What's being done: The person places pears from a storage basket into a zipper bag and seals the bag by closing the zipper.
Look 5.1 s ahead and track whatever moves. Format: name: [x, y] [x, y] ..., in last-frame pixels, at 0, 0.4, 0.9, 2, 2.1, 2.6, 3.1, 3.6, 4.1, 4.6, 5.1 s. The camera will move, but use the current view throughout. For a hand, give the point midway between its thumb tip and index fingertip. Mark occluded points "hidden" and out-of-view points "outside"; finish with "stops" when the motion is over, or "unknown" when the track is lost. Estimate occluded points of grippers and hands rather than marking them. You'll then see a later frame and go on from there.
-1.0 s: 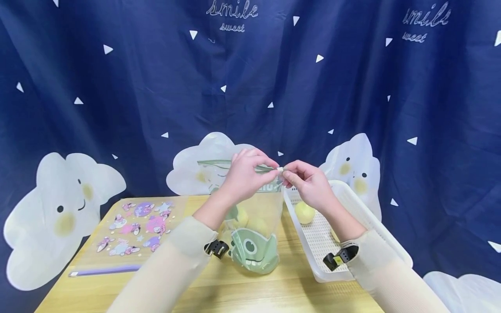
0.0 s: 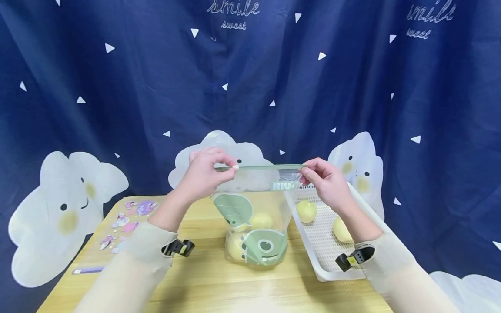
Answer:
green dinosaur zipper bag of pears: [254, 216] [249, 215] [251, 214] [251, 215] [250, 215] [250, 217] [246, 214] [245, 179] [243, 178] [242, 179] [246, 176]
left hand: [233, 170] [208, 171] [204, 172] [206, 185] [205, 184] [207, 191] [203, 186] [204, 157] [208, 156] stops
right hand: [301, 172] [305, 172] [304, 172] [301, 174] [300, 174] [295, 183] [294, 179] [287, 153] [281, 153] [278, 158] [278, 160]

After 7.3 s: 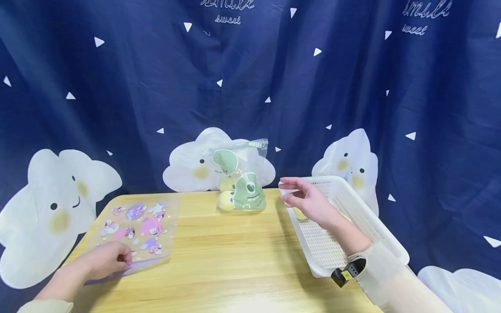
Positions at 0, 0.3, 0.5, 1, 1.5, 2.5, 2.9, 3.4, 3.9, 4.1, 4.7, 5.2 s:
purple cartoon zipper bag: [135, 230] [148, 254] [164, 248] [201, 230] [216, 228] [230, 229] [219, 226] [217, 227] [217, 226] [216, 226] [221, 223] [224, 224]
yellow pear: hidden hidden hidden [361, 250] [361, 250] [361, 250] [361, 250] [361, 250] [357, 250] [356, 250] [324, 208] [282, 180]
left hand: [128, 267] [170, 245] [191, 224] [220, 190] [230, 185] [221, 190] [220, 189] [217, 188] [217, 188] [217, 187] [218, 182] [224, 182]
right hand: [280, 190] [277, 194] [274, 195] [244, 204] [242, 207] [268, 201] [292, 183] [337, 230] unknown

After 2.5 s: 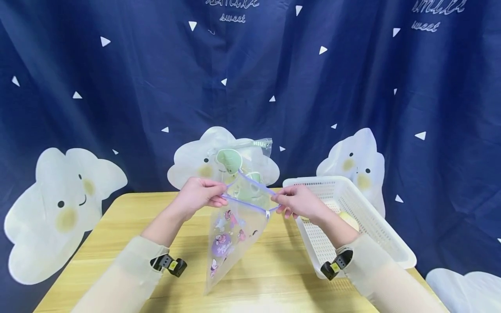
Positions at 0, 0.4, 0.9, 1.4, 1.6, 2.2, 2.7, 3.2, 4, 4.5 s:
purple cartoon zipper bag: [234, 230] [223, 227] [221, 227] [221, 227] [221, 227] [226, 223] [230, 225] [231, 226] [240, 224] [235, 223]
yellow pear: [367, 253] [367, 253] [367, 253] [363, 252] [362, 252] [329, 210] [287, 180] [256, 193] [227, 245] [225, 242]
left hand: [225, 190] [224, 188] [221, 188] [221, 188] [220, 187] [222, 182] [228, 182] [232, 182] [233, 175] [222, 176]
right hand: [272, 201] [297, 184] [343, 231] unknown

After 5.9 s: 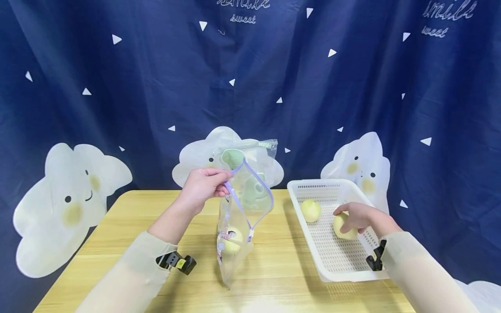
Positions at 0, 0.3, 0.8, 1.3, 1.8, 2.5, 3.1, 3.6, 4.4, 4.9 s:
yellow pear: [231, 241] [231, 241] [231, 241] [231, 241] [231, 242] [232, 244] [231, 245] [221, 249] stops
yellow pear: [345, 226] [339, 213] [321, 181] [286, 175] [252, 186] [253, 197] [244, 229] [239, 234] stops
right hand: [339, 224] [333, 211] [317, 181] [282, 182] [250, 195] [247, 199] [255, 194] [298, 176] [307, 204] [309, 212]

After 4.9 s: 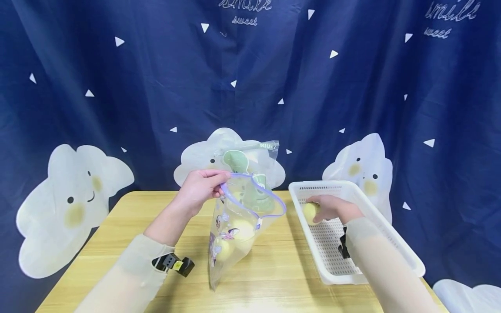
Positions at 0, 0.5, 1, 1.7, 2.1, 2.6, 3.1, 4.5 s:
purple cartoon zipper bag: [236, 228] [237, 227] [237, 227] [237, 227] [237, 228] [234, 229] [230, 229] [252, 223]
yellow pear: [312, 212] [319, 199] [311, 174] [273, 185] [257, 196] [241, 208] hidden hidden
right hand: [310, 213] [315, 198] [309, 177] [270, 190] [256, 199] [251, 201] [264, 212] [283, 194]

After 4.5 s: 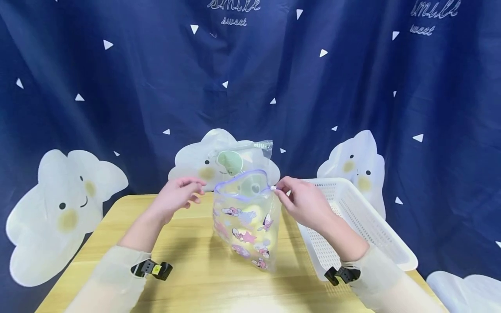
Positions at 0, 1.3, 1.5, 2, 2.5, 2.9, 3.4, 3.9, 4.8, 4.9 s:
right hand: [276, 193] [284, 189] [291, 189] [295, 185] [291, 204] [295, 200] stops

